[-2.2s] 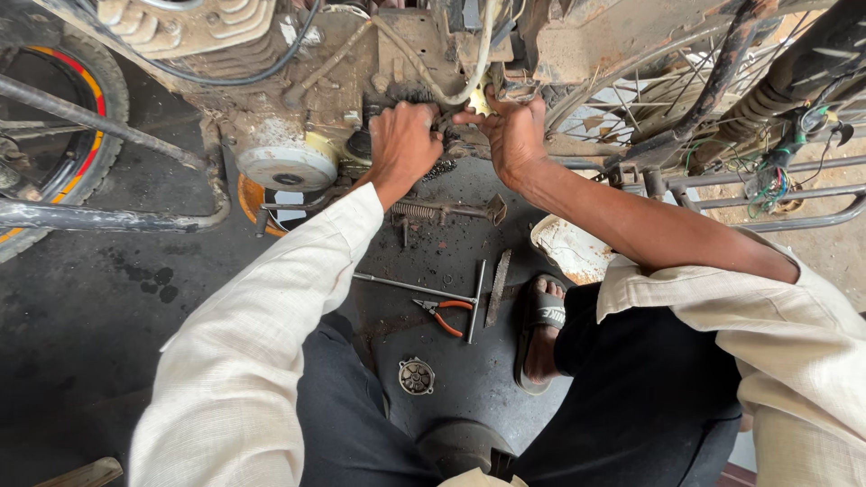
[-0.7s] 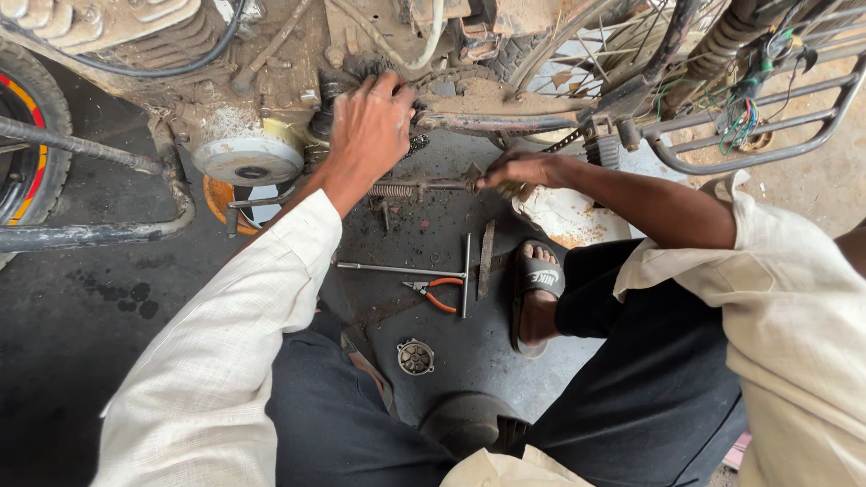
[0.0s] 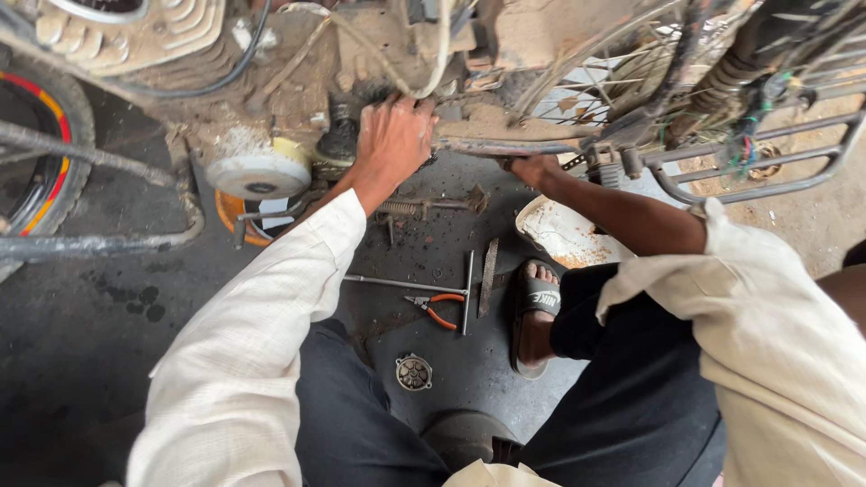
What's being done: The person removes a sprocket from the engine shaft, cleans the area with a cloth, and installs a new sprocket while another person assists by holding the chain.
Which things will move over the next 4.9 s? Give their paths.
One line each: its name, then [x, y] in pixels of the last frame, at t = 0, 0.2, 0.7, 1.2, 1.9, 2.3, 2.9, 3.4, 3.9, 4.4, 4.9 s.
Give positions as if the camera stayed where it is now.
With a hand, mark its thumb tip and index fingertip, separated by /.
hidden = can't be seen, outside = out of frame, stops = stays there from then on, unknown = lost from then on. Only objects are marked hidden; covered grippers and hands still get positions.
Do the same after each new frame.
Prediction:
dark drive chain: [572, 162] [569, 159] [570, 157] [572, 151] [567, 155] [567, 154] [540, 174] [553, 168] [560, 166] [567, 161] [557, 169]
left hand: [428, 121]/[427, 105] [437, 114]/[436, 98] [439, 107]/[434, 109] [439, 102]/[446, 76] [450, 106]/[451, 106] [441, 103]/[443, 113] [493, 146]/[486, 145] [526, 168]/[515, 174] [538, 168]/[520, 158] [539, 162]/[534, 148] [516, 162]/[503, 156]
right hand: [501, 156]/[515, 158] [501, 146]/[513, 147] [502, 148]/[518, 135] [508, 153]/[519, 140] [512, 157]/[518, 144] [519, 208]/[508, 199] [570, 106]/[574, 111] [555, 111]/[559, 119] [559, 115]/[550, 107] [556, 106]/[558, 105] [571, 41]/[544, 49]

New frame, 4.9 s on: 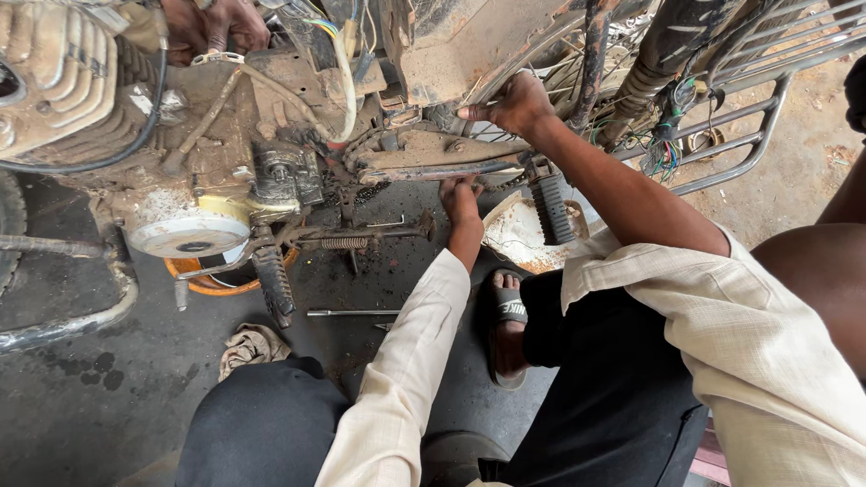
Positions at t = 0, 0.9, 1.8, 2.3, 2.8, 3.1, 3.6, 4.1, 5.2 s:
dirty beige cloth rag: [252, 348] [252, 348] [252, 348] [252, 348] [252, 348] [252, 348] [252, 348] [252, 379] [250, 387]
left hand: [467, 182]/[454, 177] [453, 168]/[449, 164] [457, 175]/[436, 175] [459, 181]/[441, 172] [458, 174]/[449, 173] [460, 184]/[451, 162] [429, 260]/[423, 235] [299, 335]/[287, 330] [318, 355]/[300, 348]
right hand: [498, 62]/[474, 71] [515, 66]/[488, 71] [471, 104]/[468, 81] [503, 67]/[478, 70] [460, 105]/[485, 72] [465, 90]/[469, 64] [463, 130]/[492, 119] [460, 174]/[480, 150] [436, 290]/[429, 276]

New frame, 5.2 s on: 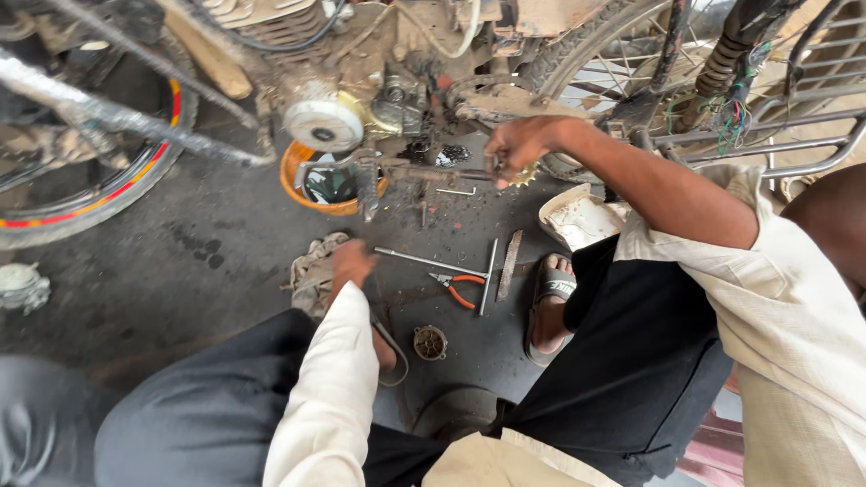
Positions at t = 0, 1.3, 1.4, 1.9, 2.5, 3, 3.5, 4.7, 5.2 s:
small gold sprocket: [521, 173] [414, 194] [414, 184] [408, 131] [407, 110] stops
dirty beige cloth rag: [317, 271] hidden hidden [325, 243] stops
left hand: [377, 259]/[364, 250] [399, 189]/[398, 193] [404, 183]/[398, 183] [398, 138]/[390, 130] [393, 112]/[393, 112] [392, 113]/[393, 113] [404, 146]/[386, 114] [409, 117]/[393, 108] [400, 114]/[399, 113]
right hand: [503, 189]/[499, 181] [455, 186]/[452, 188] [448, 195]/[445, 187] [421, 152]/[420, 135] [412, 138]/[412, 120] [417, 136]/[414, 116] [420, 143]/[415, 110] [424, 130]/[419, 104] [419, 130]/[412, 97]

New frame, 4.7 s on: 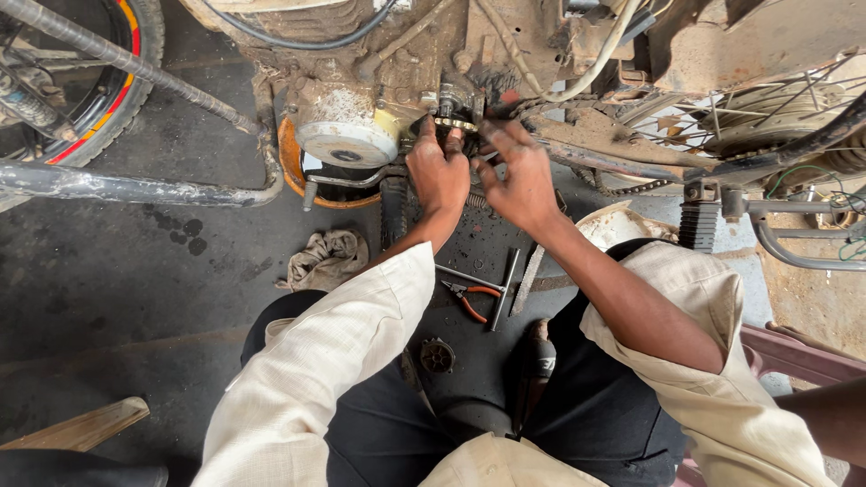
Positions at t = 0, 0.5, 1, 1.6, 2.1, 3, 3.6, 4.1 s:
left hand: [456, 132]/[434, 113] [443, 127]/[440, 120] [467, 164]/[422, 125] [474, 159]/[425, 118] [493, 155]/[422, 123] [477, 155]/[424, 117] [467, 149]/[427, 117] [463, 151]/[425, 120]
right hand: [480, 166]/[477, 128] [474, 167]/[472, 121] [481, 170]/[467, 121] [480, 173]/[465, 128] [486, 176]/[461, 137] [476, 163]/[461, 125] [475, 161]/[466, 132] [471, 173]/[463, 145]

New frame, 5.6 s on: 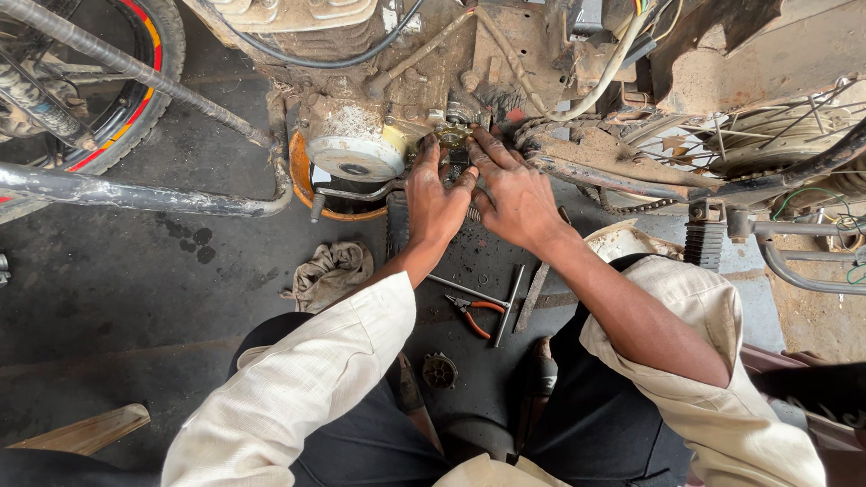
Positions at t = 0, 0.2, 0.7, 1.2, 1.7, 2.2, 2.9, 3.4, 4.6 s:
left hand: [471, 172]/[436, 136] [470, 171]/[435, 135] [470, 172]/[434, 134] [478, 159]/[435, 137] [473, 163]/[438, 134] [455, 171]/[433, 132] [444, 184]/[441, 154] [443, 178]/[440, 151] [452, 180]/[444, 136]
right hand: [481, 194]/[472, 143] [481, 198]/[469, 142] [476, 198]/[472, 143] [479, 202]/[475, 154] [481, 204]/[472, 146] [469, 201]/[473, 150] [469, 215]/[471, 147] [462, 202]/[469, 146] [466, 193]/[472, 130]

